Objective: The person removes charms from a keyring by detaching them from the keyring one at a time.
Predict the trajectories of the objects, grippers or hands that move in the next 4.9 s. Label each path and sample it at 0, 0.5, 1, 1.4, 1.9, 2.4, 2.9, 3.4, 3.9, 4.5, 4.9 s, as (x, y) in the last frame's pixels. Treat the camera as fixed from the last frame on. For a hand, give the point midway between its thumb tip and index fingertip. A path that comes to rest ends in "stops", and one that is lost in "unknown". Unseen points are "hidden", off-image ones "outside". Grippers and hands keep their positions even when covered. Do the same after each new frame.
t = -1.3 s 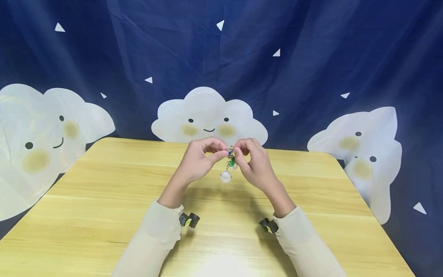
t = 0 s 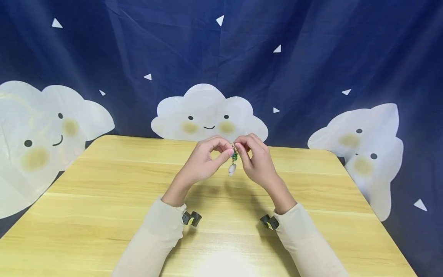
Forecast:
keyring with keys and white, green and blue charms: (234, 158) (233, 158) (225, 157) (224, 160) (225, 158) (227, 158) (224, 157) (226, 158) (225, 157) (226, 157) (231, 160)
left hand: (231, 152) (231, 150) (224, 141) (223, 141) (221, 140) (225, 145) (225, 141) (225, 143) (223, 140) (225, 143) (229, 149)

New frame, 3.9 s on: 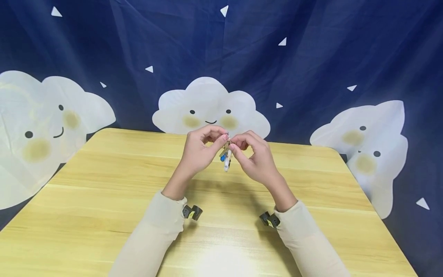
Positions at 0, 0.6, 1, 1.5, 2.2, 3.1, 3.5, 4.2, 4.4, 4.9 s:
left hand: (226, 136) (227, 139) (231, 145) (231, 146) (228, 147) (229, 141) (223, 138) (227, 141) (225, 139) (223, 134)
right hand: (230, 145) (234, 142) (237, 144) (237, 146) (238, 149) (234, 147) (230, 146) (233, 148) (232, 146) (227, 147)

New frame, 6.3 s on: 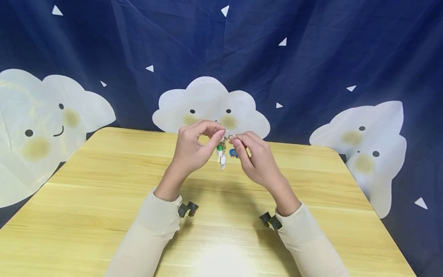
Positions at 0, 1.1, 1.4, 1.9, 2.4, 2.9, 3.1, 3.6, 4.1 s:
keyring with keys and white, green and blue charms: (226, 150) (226, 153) (224, 151) (226, 152) (229, 155) (231, 155) (235, 157) (235, 156) (231, 156)
left hand: (222, 131) (220, 137) (218, 137) (221, 138) (228, 141) (231, 141) (233, 142) (234, 151) (231, 145)
right hand: (231, 143) (232, 143) (231, 145) (235, 144) (240, 145) (240, 146) (241, 145) (241, 144) (239, 149)

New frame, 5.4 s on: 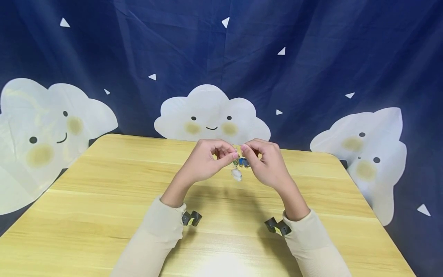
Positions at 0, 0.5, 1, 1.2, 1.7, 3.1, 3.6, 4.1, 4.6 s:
left hand: (235, 157) (233, 157) (233, 157) (232, 155) (228, 152) (224, 152) (222, 158) (222, 155) (224, 154)

